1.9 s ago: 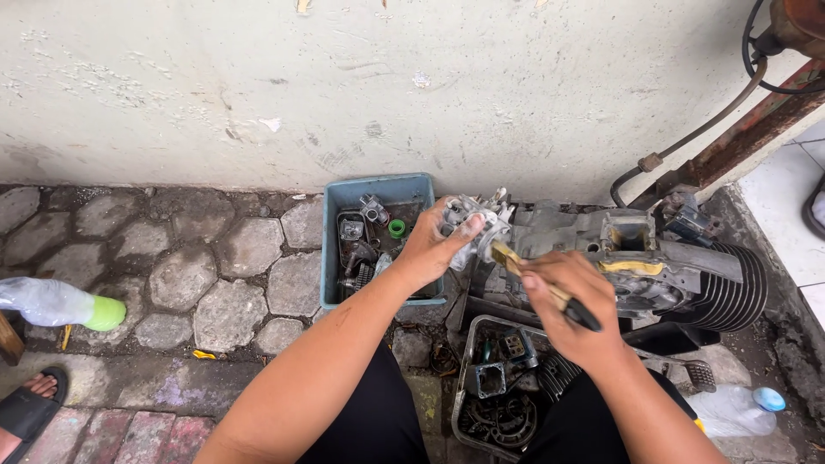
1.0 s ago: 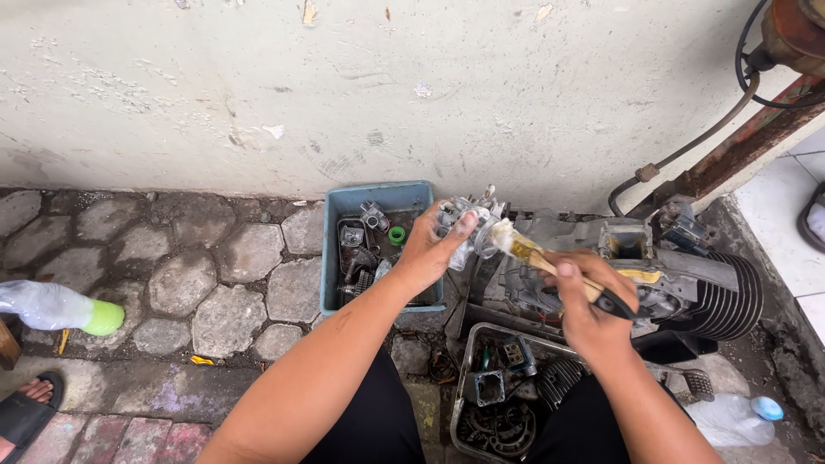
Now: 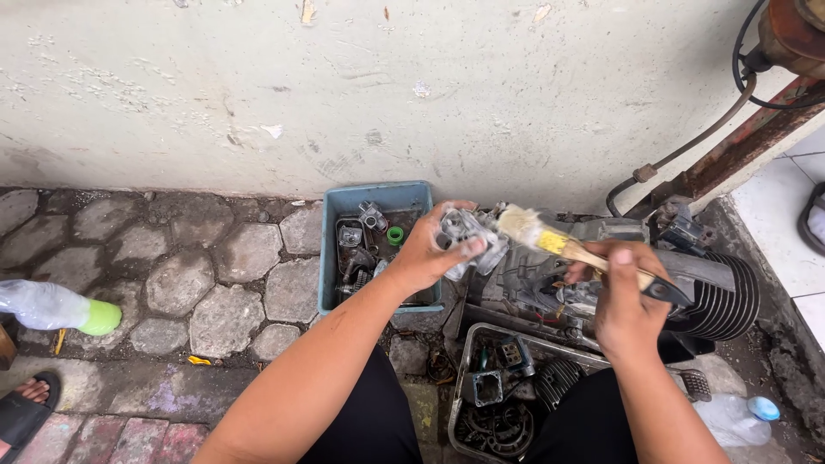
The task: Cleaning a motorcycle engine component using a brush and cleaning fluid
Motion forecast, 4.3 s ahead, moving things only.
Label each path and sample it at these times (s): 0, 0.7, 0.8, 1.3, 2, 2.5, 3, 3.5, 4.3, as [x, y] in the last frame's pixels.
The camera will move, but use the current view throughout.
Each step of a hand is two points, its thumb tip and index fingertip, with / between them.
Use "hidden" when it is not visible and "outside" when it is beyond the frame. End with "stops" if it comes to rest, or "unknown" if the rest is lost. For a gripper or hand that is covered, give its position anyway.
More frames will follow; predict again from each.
wooden paintbrush with black tip: [586, 256] [577, 280] [564, 279] [583, 269] [568, 264] [545, 274] [546, 289] [507, 293] [508, 286]
silver carburetor body: [469, 238] [476, 241] [472, 241] [476, 260] [477, 258] [472, 257] [474, 253] [482, 265] [495, 266]
left hand: [485, 251]/[477, 218] [465, 266]/[462, 223] [471, 263]/[462, 224] [454, 276]/[469, 237] [458, 277]/[469, 238] [460, 274]/[469, 235] [459, 275]/[467, 236] [457, 268]/[473, 245] [490, 285]/[494, 255]
right hand: [619, 250]/[588, 249] [584, 270]/[569, 274] [566, 271]/[553, 273] [592, 256]/[578, 266] [574, 250]/[561, 261] [544, 270]/[531, 277] [547, 278]/[532, 289] [487, 289]/[487, 286] [490, 276]/[503, 285]

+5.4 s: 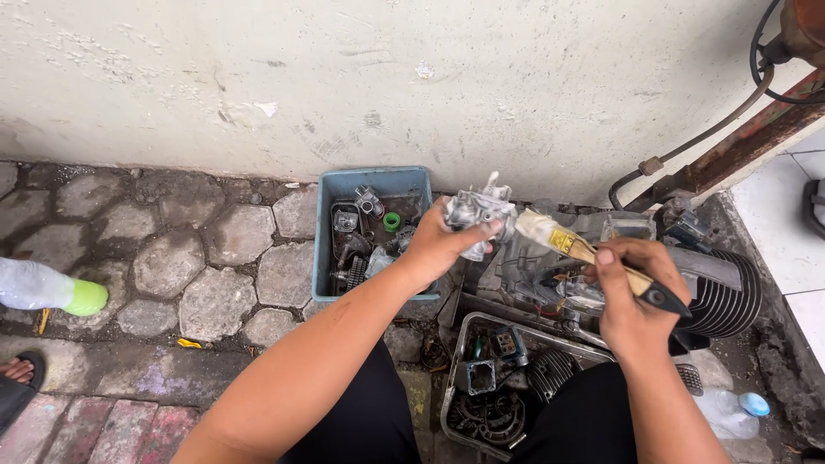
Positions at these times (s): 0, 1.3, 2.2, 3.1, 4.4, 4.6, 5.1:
wooden paintbrush with black tip: [598, 260] [570, 281] [593, 276] [613, 271] [588, 279] [577, 284] [635, 305]
silver carburetor body: [480, 217] [473, 220] [475, 237] [489, 266] [490, 274] [486, 265] [522, 234]
left hand: [492, 234]/[474, 209] [472, 219]/[478, 220] [485, 278]/[472, 205] [478, 316]/[487, 242] [485, 304]/[498, 255] [478, 290]/[486, 244] [533, 270]/[521, 230]
right hand: [601, 252]/[606, 255] [567, 279]/[555, 275] [614, 271]/[596, 276] [635, 254]/[621, 270] [602, 261]/[579, 273] [583, 271]/[561, 279] [648, 310]/[634, 291]

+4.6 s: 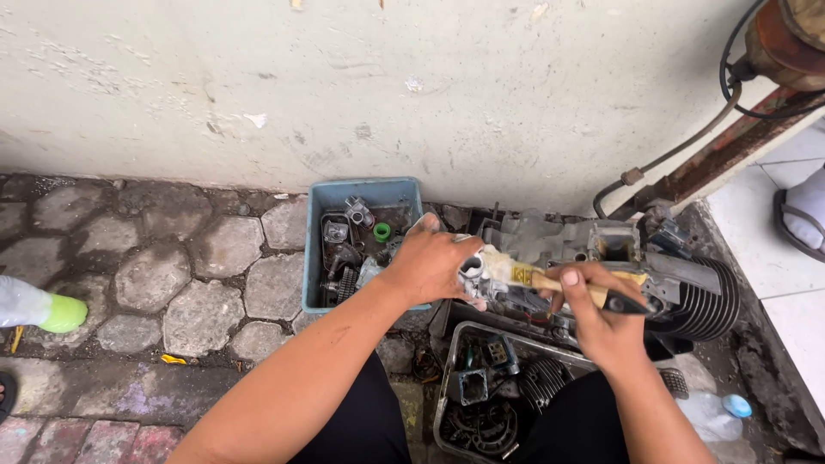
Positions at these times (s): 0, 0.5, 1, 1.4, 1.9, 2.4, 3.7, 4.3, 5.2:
wooden paintbrush with black tip: [565, 286] [620, 306] [679, 381] [666, 354] [687, 336] [589, 371] [539, 363] [567, 375] [563, 376]
silver carburetor body: [477, 271] [512, 243] [600, 269] [582, 278] [541, 284] [414, 340] [397, 278] stops
left hand: [469, 295]/[476, 250] [523, 274]/[509, 236] [583, 248]/[599, 269] [605, 279]/[588, 245] [601, 307]/[569, 281] [431, 365]/[448, 326] [405, 281]/[405, 271] [454, 357]/[457, 348] [474, 412]/[504, 385]
right hand: [571, 273]/[549, 282] [632, 309]/[619, 292] [668, 398]/[663, 386] [633, 348]/[630, 335] [647, 319]/[652, 324] [574, 379]/[566, 373] [523, 366]/[532, 370] [560, 384]/[574, 393] [563, 388]/[572, 389]

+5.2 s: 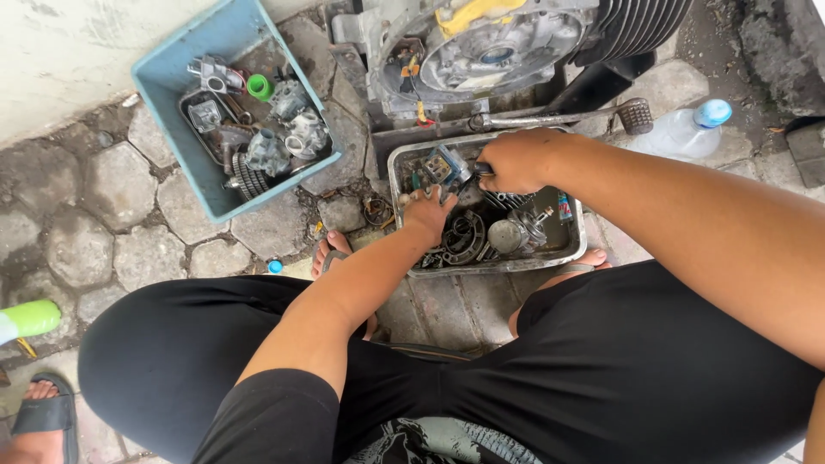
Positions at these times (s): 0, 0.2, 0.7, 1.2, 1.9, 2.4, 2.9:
wooden paintbrush with black tip: [481, 171] [494, 163] [502, 147] [472, 136] [504, 54] [482, 64] [473, 54]
square metal intake housing: [425, 201] [423, 201] [425, 210] [299, 78] [324, 77] [319, 85] [322, 71]
left hand: [431, 235]/[454, 195] [423, 234]/[448, 192] [435, 225]/[446, 179] [260, 79]/[297, 13] [257, 8]/[369, 31] outside/[360, 48] outside/[362, 30]
right hand: [480, 186]/[498, 181] [491, 180]/[509, 176] [498, 161]/[519, 158] [459, 166]/[476, 155] [506, 66]/[495, 58] [457, 80]/[452, 65] [443, 57]/[438, 33]

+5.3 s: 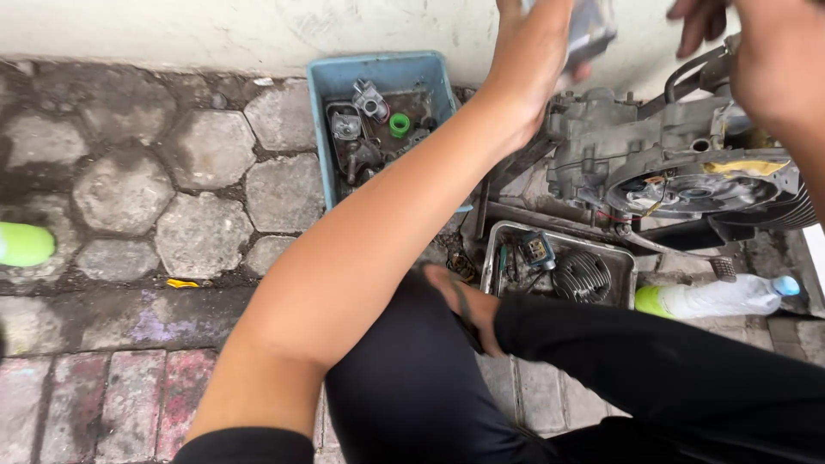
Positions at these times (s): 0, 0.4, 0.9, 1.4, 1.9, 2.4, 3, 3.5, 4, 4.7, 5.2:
wooden paintbrush with black tip: hidden outside outside outside outside outside outside outside [773, 332] [752, 352] [763, 349]
square metal intake housing: [584, 26] [692, 140] [742, 280] [754, 329] outside [773, 378] [690, 319] [654, 298] [645, 305] [633, 315] [625, 312]
left hand: outside [773, 139]/[699, 106] [804, 267]/[759, 245] [815, 308]/[768, 276] outside [771, 341]/[785, 332] [678, 281]/[699, 288] [641, 267]/[668, 272] [626, 268]/[649, 269] [621, 276]/[628, 279] [617, 276]/[625, 277]
right hand: [746, 43]/[686, 34] outside outside outside outside outside outside outside [780, 323]/[761, 320] [758, 345]/[737, 341] [771, 345]/[746, 338]

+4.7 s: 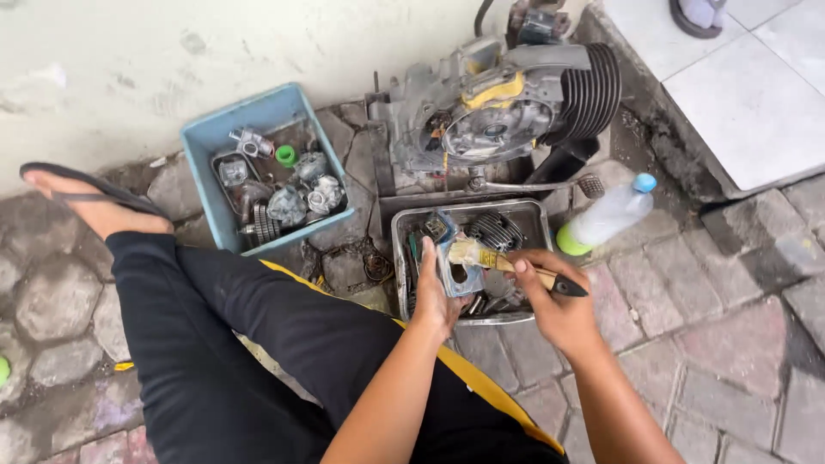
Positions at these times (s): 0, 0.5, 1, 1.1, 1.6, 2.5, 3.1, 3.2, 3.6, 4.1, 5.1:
wooden paintbrush with black tip: [516, 267] [519, 261] [517, 251] [521, 237] [506, 232] [496, 243] [489, 243] [478, 251] [469, 252] [499, 250] [461, 262]
square metal intake housing: [460, 266] [455, 266] [456, 256] [461, 253] [453, 249] [451, 247] [441, 253] [440, 250] [441, 254] [445, 244] [444, 246]
left hand: [423, 234]/[457, 233] [426, 235]/[455, 233] [429, 225]/[461, 224] [432, 223]/[464, 223] [428, 223]/[446, 222] [426, 223]/[451, 228] [413, 231]/[439, 229] [410, 231]/[439, 230] [409, 232]/[437, 237] [423, 219]/[428, 234] [425, 229]/[429, 230]
right hand: [516, 259]/[504, 261] [521, 256]/[506, 256] [515, 240]/[507, 244] [519, 235]/[509, 237] [503, 229]/[492, 233] [495, 239]/[488, 240] [486, 239]/[477, 239] [480, 244]/[471, 245] [465, 249]/[458, 249] [494, 241]/[485, 246] [453, 261]/[446, 259]

